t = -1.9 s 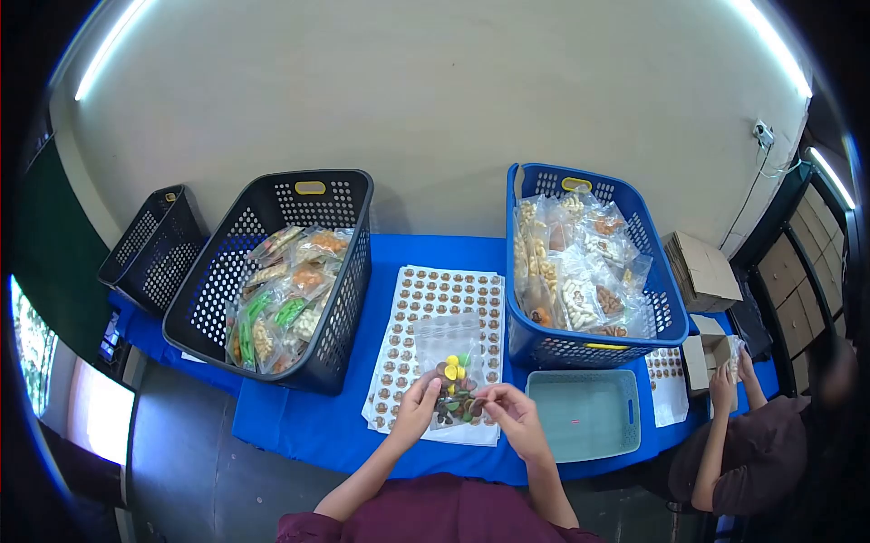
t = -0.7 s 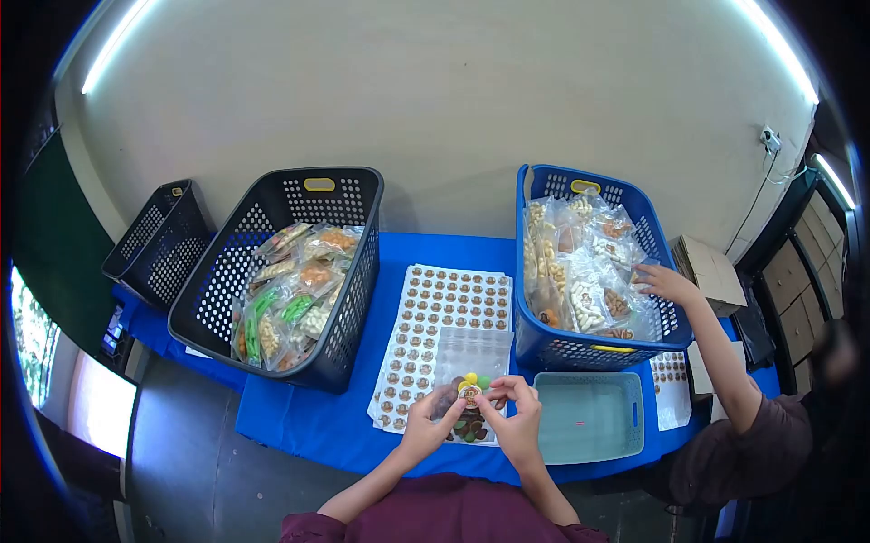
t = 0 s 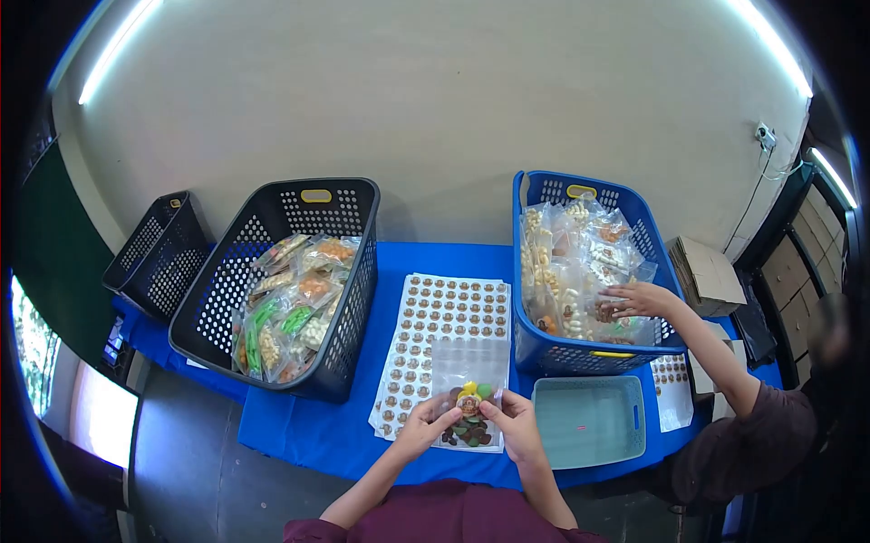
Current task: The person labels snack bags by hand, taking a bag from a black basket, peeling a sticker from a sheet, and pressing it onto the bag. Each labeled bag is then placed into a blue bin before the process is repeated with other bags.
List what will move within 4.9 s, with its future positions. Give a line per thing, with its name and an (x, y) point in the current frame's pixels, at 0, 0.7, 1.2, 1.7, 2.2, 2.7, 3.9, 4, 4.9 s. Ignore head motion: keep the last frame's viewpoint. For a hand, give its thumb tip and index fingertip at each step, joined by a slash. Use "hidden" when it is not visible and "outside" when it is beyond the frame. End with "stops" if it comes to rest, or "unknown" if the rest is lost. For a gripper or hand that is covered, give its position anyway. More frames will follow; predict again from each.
clear bag of multicolored candies: (469, 391) (485, 401) (482, 403) (489, 405) (498, 413) (493, 405) (494, 413) (493, 409) (488, 414)
round brown sticker: (469, 405) (480, 415) (481, 417) (488, 417) (495, 425) (493, 416) (490, 424) stops
left hand: (459, 411)/(463, 395) (476, 428)/(473, 405) (480, 417)/(475, 412) (479, 415)/(483, 411) (484, 419)/(492, 414) (482, 425)/(484, 410) (490, 429)/(487, 417) (488, 421)/(486, 412) (480, 420)/(483, 418)
right hand: (480, 408)/(480, 392) (487, 406)/(485, 401) (486, 413)/(484, 406) (493, 415)/(494, 407) (510, 419)/(506, 416) (493, 422)/(497, 409) (504, 415)/(499, 413) (502, 415)/(498, 412) (487, 432)/(491, 415)

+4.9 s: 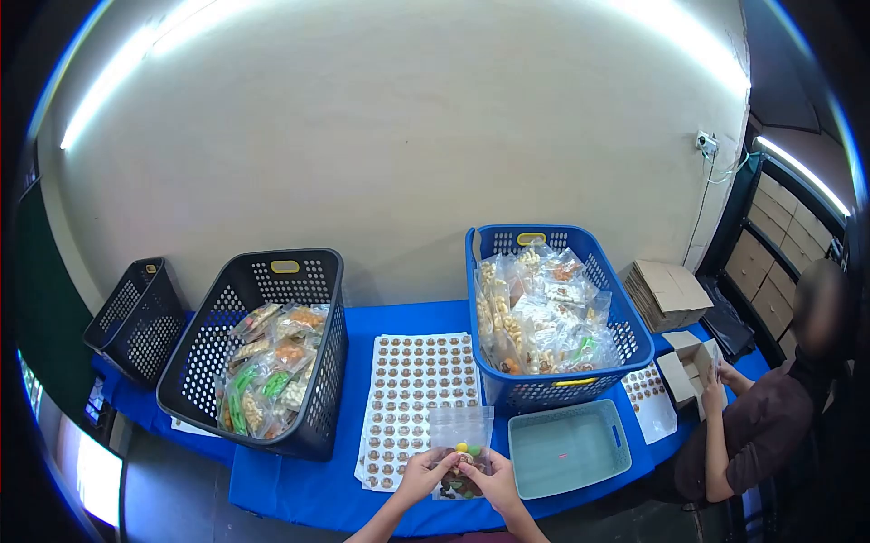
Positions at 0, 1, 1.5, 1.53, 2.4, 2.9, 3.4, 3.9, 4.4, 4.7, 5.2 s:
clear bag of multicolored candies: (461, 451) (469, 471) (425, 444) (423, 441) (453, 465) (451, 446) (381, 427) (440, 454) (508, 441) (491, 457) (543, 463)
round brown sticker: (461, 460) hidden hidden hidden hidden hidden hidden (440, 460) (521, 447) (501, 460) (562, 463)
left hand: (454, 456)/(458, 454) (475, 449)/(473, 447) (410, 421)/(408, 424) (403, 417)/(402, 421) (464, 460)/(463, 459) (449, 431)/(448, 439) (362, 400)/(377, 416) (393, 422)/(424, 415) (399, 438)/(426, 439) (439, 437)/(469, 439) (527, 463)/(551, 461)
right hand: (462, 466)/(464, 451) (479, 460)/(488, 459) (441, 473)/(449, 471) (440, 474)/(448, 471) (473, 470)/(481, 470) (460, 473)/(474, 473) (469, 479)/(477, 476) (486, 470)/(478, 474) (544, 462)/(535, 468) (534, 478)/(528, 483) (575, 483)/(566, 477)

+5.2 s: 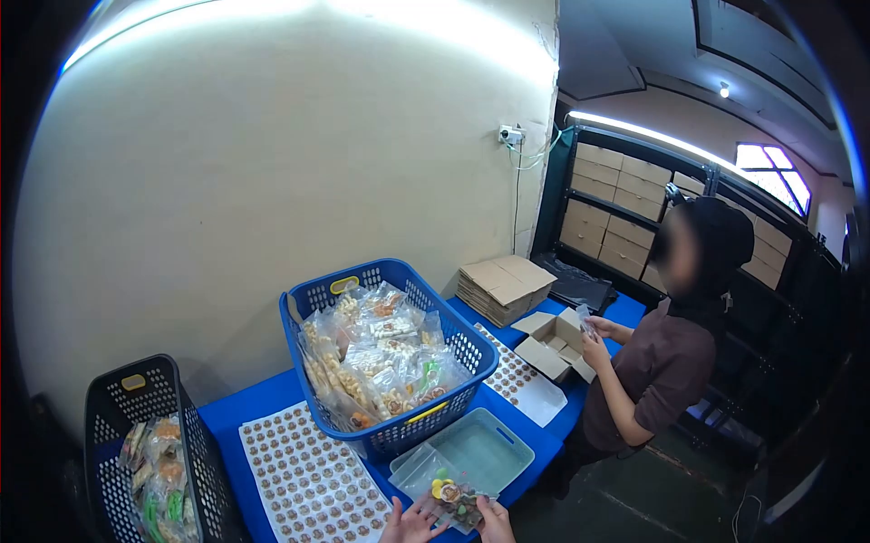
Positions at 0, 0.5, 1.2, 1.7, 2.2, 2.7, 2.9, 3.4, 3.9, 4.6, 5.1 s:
clear bag of multicolored candies: (443, 491) (437, 481) (376, 374) (376, 374) (376, 374) (376, 374) (376, 374) (376, 374) hidden hidden hidden
clear bag of orange balls: (165, 430) (165, 430) (165, 430) (165, 430) (165, 430) (165, 430) (165, 430) (172, 431) (174, 427) (180, 504) (276, 523)
left hand: (410, 509)/(434, 497) (433, 509)/(436, 513) (335, 417)/(316, 398) (220, 512)/(210, 494) unknown
right hand: (475, 504)/(464, 501) (462, 508)/(453, 518) (477, 513)/(471, 517) (469, 470)/(485, 439) (302, 510)/(312, 476) (268, 527)/(280, 495) (291, 530)/(317, 500) outside/(365, 539) outside/(374, 539) outside outside

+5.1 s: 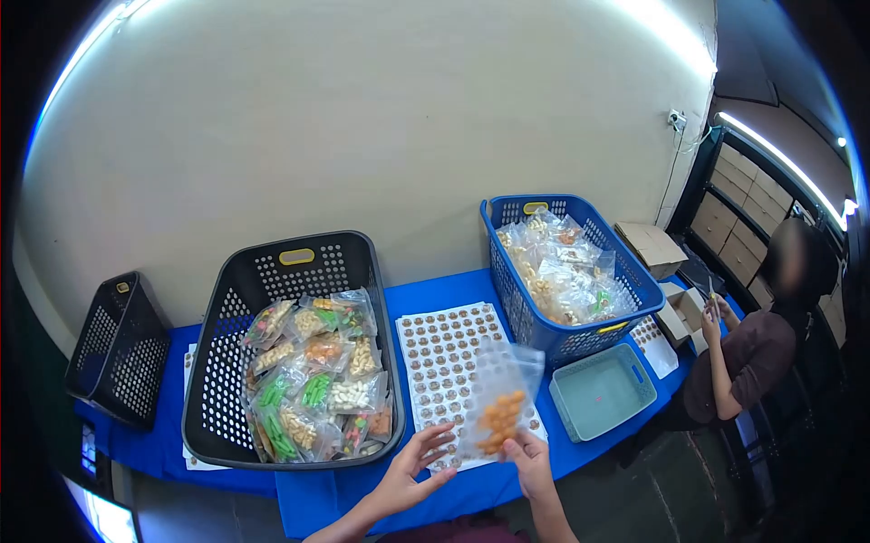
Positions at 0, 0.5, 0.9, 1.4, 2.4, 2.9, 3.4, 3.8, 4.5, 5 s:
clear bag of orange balls: (500, 402) (452, 440) (530, 450) (388, 464) (247, 447) (265, 446) (315, 448) (479, 430) (530, 405) (560, 387)
round brown sticker: hidden hidden hidden hidden (457, 461) (454, 472) (467, 461) (539, 424) (543, 405) (579, 385)
left hand: (453, 472)/(446, 432) (441, 484)/(433, 450) (443, 491)/(437, 459) (385, 497)/(377, 475) (268, 477)/(252, 462) (282, 476)/(266, 459) (332, 483)/(325, 451) (477, 444)/(478, 426) (536, 413)/(532, 400) (574, 395)/(565, 383)
right hand: (504, 444)/(495, 439) (446, 486)/(458, 446) (503, 472)/(505, 456) (438, 474)/(441, 446) (454, 461)/(458, 459) (459, 469)/(459, 466) (474, 461)/(475, 458) (543, 424)/(543, 417) (550, 404)/(560, 386) (587, 383)/(599, 366)

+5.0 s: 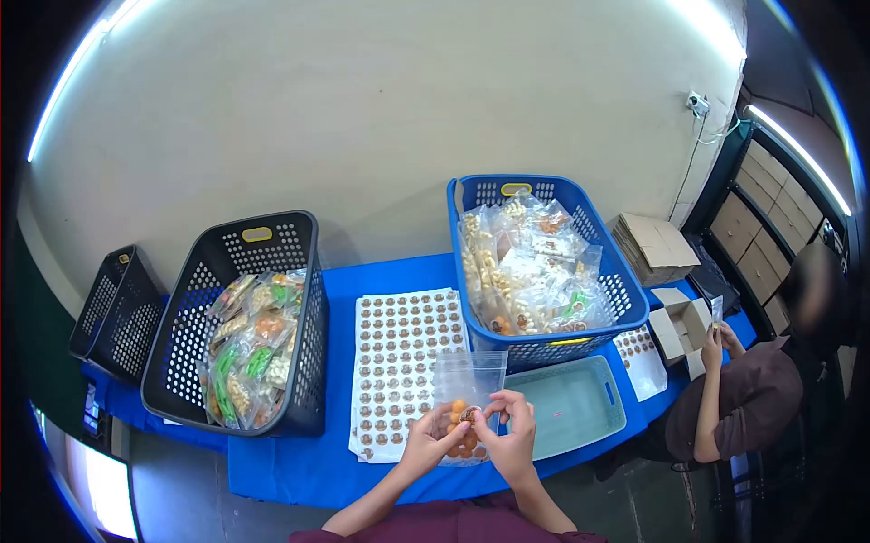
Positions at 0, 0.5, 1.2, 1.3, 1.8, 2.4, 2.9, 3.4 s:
clear bag of orange balls: (466, 407) (508, 408) (508, 427) (500, 430) (427, 449) (370, 472) (385, 471) (414, 466)
round brown sticker: (470, 415) (510, 414) (507, 433) (499, 437) (428, 459) (371, 482) (384, 478) (411, 475)
left hand: (464, 425)/(462, 406) (499, 418)/(498, 403) (505, 436)/(503, 426) (497, 434)/(499, 430) (420, 462)/(429, 454) (365, 473)/(371, 474) (378, 469)/(385, 468) (400, 475)/(409, 465)
right hand: (479, 415)/(496, 399) (516, 417)/(534, 394) (517, 433)/(523, 425) (508, 438)/(516, 428) (434, 464)/(433, 454) (368, 490)/(376, 480) (390, 485)/(391, 477) (420, 473)/(419, 469)

